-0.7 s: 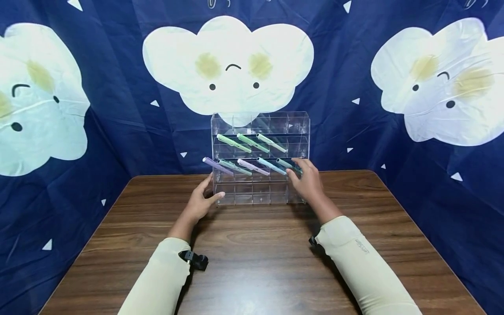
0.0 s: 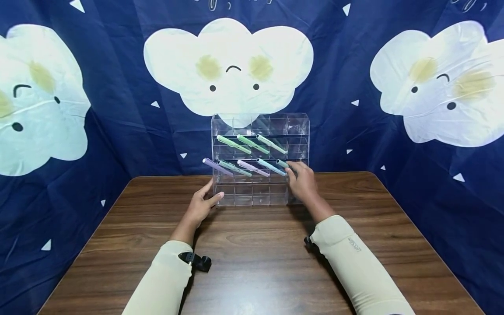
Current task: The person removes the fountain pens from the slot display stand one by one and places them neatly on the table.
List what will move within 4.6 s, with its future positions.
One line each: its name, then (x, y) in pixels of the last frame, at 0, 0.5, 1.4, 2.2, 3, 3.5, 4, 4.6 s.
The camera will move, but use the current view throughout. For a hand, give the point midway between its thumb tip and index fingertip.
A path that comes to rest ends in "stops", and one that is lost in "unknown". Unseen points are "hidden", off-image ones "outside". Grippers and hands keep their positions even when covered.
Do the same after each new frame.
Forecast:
teal fountain pen: (290, 168) (290, 165) (287, 154) (275, 158) (261, 174) (254, 188) (245, 202) (235, 218)
right hand: (280, 165) (281, 162) (279, 151) (267, 155) (254, 173) (245, 174) (235, 187) (226, 204)

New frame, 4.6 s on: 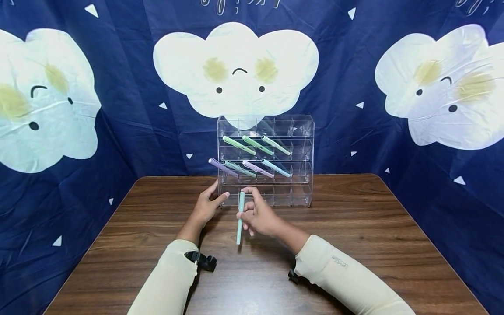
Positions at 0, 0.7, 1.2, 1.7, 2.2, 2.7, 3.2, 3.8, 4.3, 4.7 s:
teal fountain pen: (240, 218) (235, 225) (233, 228) (231, 230) stops
right hand: (231, 203) (227, 211) (225, 214) (223, 219) (222, 222) (221, 222) (221, 222) (223, 220) (230, 217) (239, 207)

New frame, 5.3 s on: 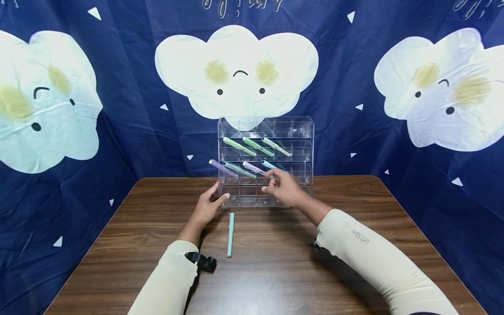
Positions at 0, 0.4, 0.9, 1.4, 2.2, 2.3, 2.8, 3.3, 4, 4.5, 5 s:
pale blue fountain pen: (276, 169) (276, 169) (276, 169) (276, 169) (276, 169) (276, 169) (278, 165) (276, 160) (274, 154) (268, 170) (261, 187)
right hand: (257, 183) (269, 172) (267, 168) (264, 169) (264, 167) (264, 167) (267, 164) (266, 157) (264, 151) (257, 165) (253, 182)

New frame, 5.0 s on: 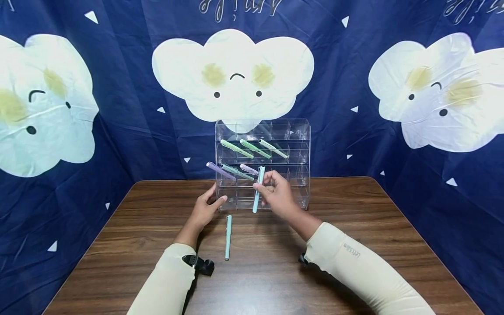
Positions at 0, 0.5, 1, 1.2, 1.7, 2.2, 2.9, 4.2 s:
pale blue fountain pen: (258, 189) (254, 205) (248, 217) (246, 225) (243, 231) (242, 233) (239, 237) (239, 238)
right hand: (250, 184) (245, 186) (238, 203) (236, 211) (232, 218) (231, 219) (228, 225) (236, 218)

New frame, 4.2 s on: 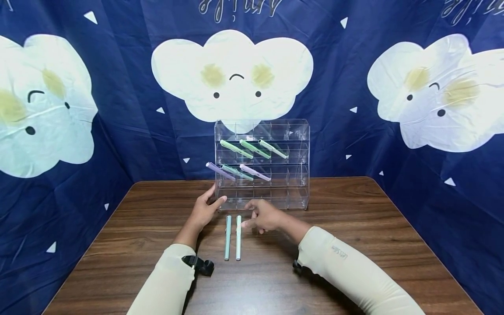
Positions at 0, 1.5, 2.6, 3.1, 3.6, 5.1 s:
pale pink fountain pen: (255, 172) (255, 173) (255, 172) (255, 169) (255, 162) (256, 193)
right hand: (236, 218) (243, 171) (243, 172) (245, 169) (245, 162) (248, 193)

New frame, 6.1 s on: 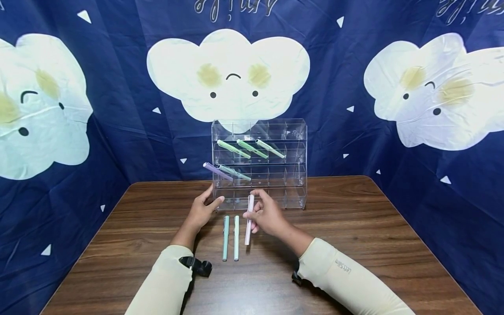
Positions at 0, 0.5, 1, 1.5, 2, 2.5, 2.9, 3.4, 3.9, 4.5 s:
pale pink fountain pen: (250, 220) (246, 231) (245, 236) stops
right hand: (239, 206) (236, 218) (235, 223) (235, 225) (234, 226) (233, 224) (233, 222) (231, 211) (228, 193) (226, 175)

